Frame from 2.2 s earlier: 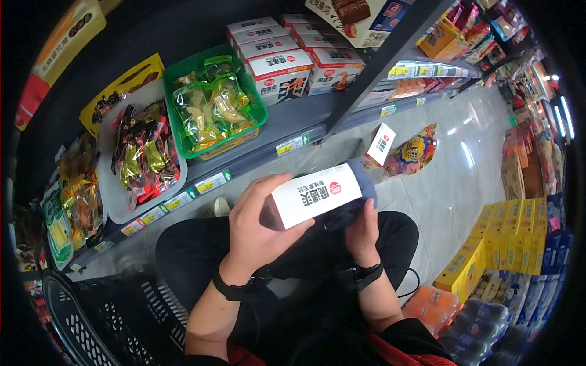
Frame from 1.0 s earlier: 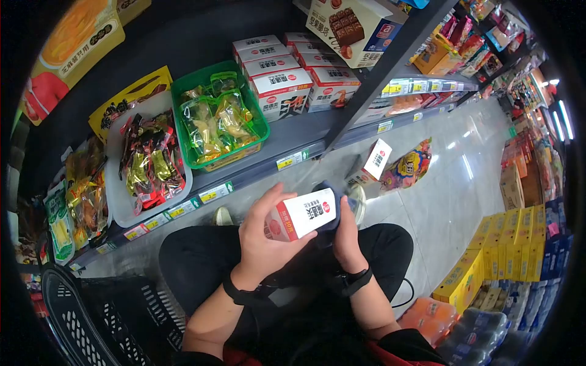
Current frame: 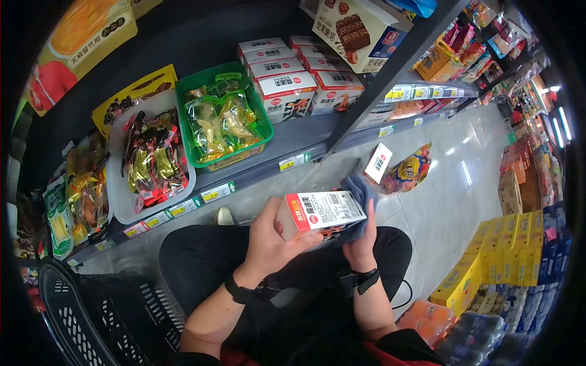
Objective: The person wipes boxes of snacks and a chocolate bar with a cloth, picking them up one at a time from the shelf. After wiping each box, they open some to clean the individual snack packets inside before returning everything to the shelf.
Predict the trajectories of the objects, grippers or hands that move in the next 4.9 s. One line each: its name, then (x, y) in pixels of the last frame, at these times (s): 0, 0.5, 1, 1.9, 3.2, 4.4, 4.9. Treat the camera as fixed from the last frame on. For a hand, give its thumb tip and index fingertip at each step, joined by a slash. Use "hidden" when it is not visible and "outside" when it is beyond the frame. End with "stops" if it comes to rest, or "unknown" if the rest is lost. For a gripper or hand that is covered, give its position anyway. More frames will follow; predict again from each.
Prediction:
white and red snack box: (320, 216) (314, 206) (321, 203) (324, 108) (304, 121) (298, 113) (298, 113)
blue-gray cloth: (358, 205) (341, 243) (338, 233) (360, 210) (354, 209) (368, 205) (400, 216)
left hand: (320, 237)/(298, 208) (311, 230)/(296, 203) (325, 237)/(296, 203) (328, 103)/(301, 78) (339, 94)/(330, 76) (312, 54)/(306, 61) (384, 179)/(371, 161)
right hand: (373, 199)/(349, 184) (349, 213)/(327, 206) (356, 209)/(339, 198) (387, 205)/(367, 190) (372, 202)/(353, 192) (377, 202)/(357, 203) (413, 218)/(405, 205)

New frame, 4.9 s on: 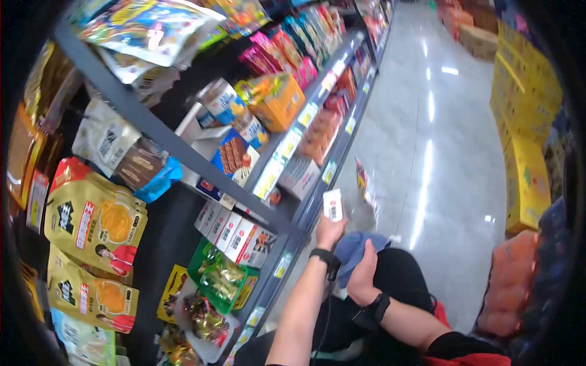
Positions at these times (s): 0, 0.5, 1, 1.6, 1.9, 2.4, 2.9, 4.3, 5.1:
white and red snack box: (333, 206) (291, 279) (256, 290) (291, 283) (293, 288) (307, 293) (281, 287) (274, 307) (270, 321)
blue-gray cloth: (355, 252) (316, 269) (294, 289) (307, 295) (321, 294) (366, 311) (303, 316) (313, 276) (275, 305)
left hand: (347, 218)/(330, 213) (304, 297)/(281, 287) (258, 310)/(244, 298) (271, 304)/(278, 292) (273, 303)/(279, 292) (279, 306)/(291, 298) (262, 304)/(273, 294) (272, 323)/(250, 301) (280, 315)/(254, 295)
right hand: (370, 241)/(355, 238) (310, 279)/(302, 271) (294, 299)/(291, 287) (291, 282)/(284, 265) (304, 273)/(297, 261) (333, 277)/(322, 277) (281, 309)/(269, 289) (309, 277)/(307, 281) (280, 326)/(273, 312)

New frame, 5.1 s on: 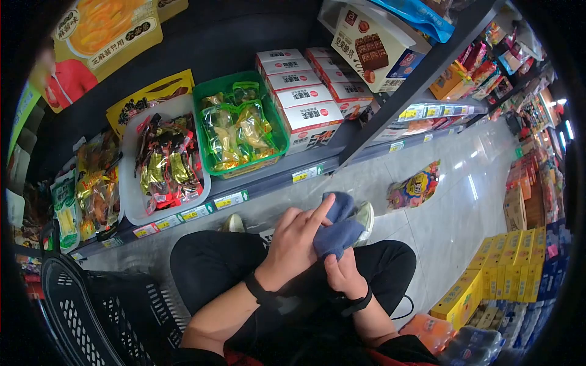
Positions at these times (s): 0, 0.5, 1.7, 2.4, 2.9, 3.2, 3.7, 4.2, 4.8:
white and red snack box: (298, 236) (326, 225) (333, 217) (322, 205) (328, 212) (284, 202) (287, 93) (295, 85) (295, 92)
blue-gray cloth: (337, 226) (361, 224) (358, 242) (320, 266) (374, 229) (357, 219) (371, 223) (372, 218) (371, 218)
left hand: (317, 237)/(333, 198) (331, 244)/(318, 205) (331, 244)/(311, 213) (330, 244)/(303, 209) (343, 245)/(318, 211) (305, 205)/(291, 186) (315, 95)/(311, 99) (350, 79)/(344, 85) (347, 85)/(347, 93)
right hand: (329, 256)/(316, 229) (377, 212)/(351, 204) (373, 219)/(356, 206) (331, 235)/(306, 231) (396, 216)/(379, 198) (369, 216)/(347, 218) (389, 214)/(365, 209) (387, 214)/(363, 215) (383, 214)/(362, 216)

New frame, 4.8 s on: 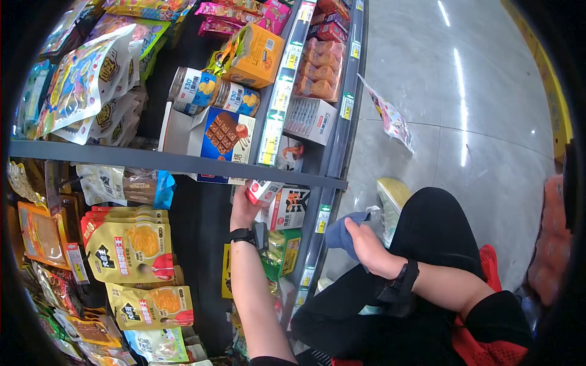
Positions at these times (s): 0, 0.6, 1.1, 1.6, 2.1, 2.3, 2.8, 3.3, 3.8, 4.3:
white and red snack box: (264, 190) (286, 159) (296, 158) stops
blue-gray cloth: (342, 232) (342, 235) (345, 233) (345, 231) (367, 215) (366, 215) (371, 222) (382, 213) (374, 222) (372, 222)
open white chocolate display box: (309, 120) (309, 120) (309, 120) (309, 120) (309, 120) (311, 119) (329, 135) (328, 241) (332, 240) (338, 226)
left hand: (248, 180)/(258, 177) (257, 166)/(263, 168) (287, 168)/(278, 158) (261, 204)/(265, 203) (322, 132)/(317, 126) (317, 129)/(315, 125) (330, 163)/(324, 157) (322, 285)/(320, 283) (323, 265)/(323, 263) (334, 243)/(334, 238)
right hand: (348, 219)/(336, 238) (347, 220)/(338, 241) (346, 221)/(341, 243) (349, 218)/(341, 236) (375, 201)/(359, 206) (375, 202)/(360, 208) (387, 199)/(371, 203) (398, 177)/(383, 180) (389, 185)/(374, 189) (378, 188)/(365, 191)

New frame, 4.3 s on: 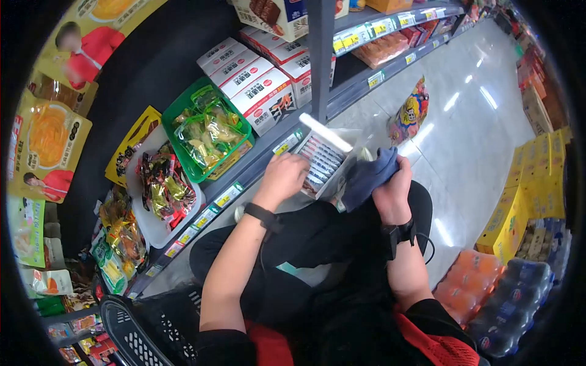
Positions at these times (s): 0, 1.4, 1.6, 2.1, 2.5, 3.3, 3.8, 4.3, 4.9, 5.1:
blue-gray cloth: (368, 177) (319, 191) (312, 195) (328, 194) (326, 204) (326, 205) (302, 206) (298, 191) (287, 190) (267, 194)
white chocolate bar packet: hidden (292, 169) (274, 166) (279, 172) (308, 183) (311, 182) (331, 165) (337, 161) (311, 173) (296, 188)
left hand: (305, 175)/(306, 169) (278, 173)/(275, 171) (262, 169)/(264, 166) (283, 186)/(280, 166) (297, 192)/(303, 195) (285, 182)/(302, 188) (277, 175)/(294, 174) (270, 199)/(286, 169) (276, 181)/(269, 179) (257, 187)/(251, 181)
right hand: (398, 153)/(384, 147) (352, 170)/(311, 158) (339, 199)/(316, 165) (333, 202)/(330, 169) (323, 193)/(321, 179) (325, 188)/(323, 174) (348, 179)/(354, 161) (337, 182)/(350, 164) (320, 210)/(312, 184) (352, 185)/(323, 174)

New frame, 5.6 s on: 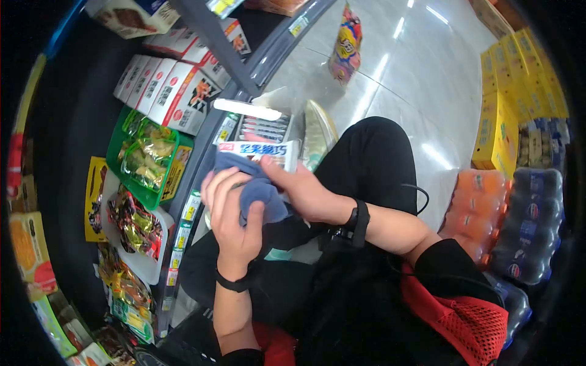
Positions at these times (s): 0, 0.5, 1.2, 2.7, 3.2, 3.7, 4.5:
blue-gray cloth: (252, 188) (263, 168) (241, 191) (218, 177) hidden hidden (280, 239)
white chocolate bar packet: (259, 156) (262, 142) (256, 185) hidden hidden hidden (282, 187)
left hand: (260, 198)/(249, 184) (287, 194)/(271, 164) (206, 196)/(213, 178) (219, 147)/(213, 159) (228, 146)/(220, 157) (235, 145)/(225, 155) (291, 224)/(288, 221)
right hand: (265, 152)/(245, 146) (293, 134)/(254, 140) (263, 184)/(238, 166) (269, 172)/(264, 163) (265, 172)/(262, 164) (263, 174)/(260, 168) (275, 182)/(279, 175)

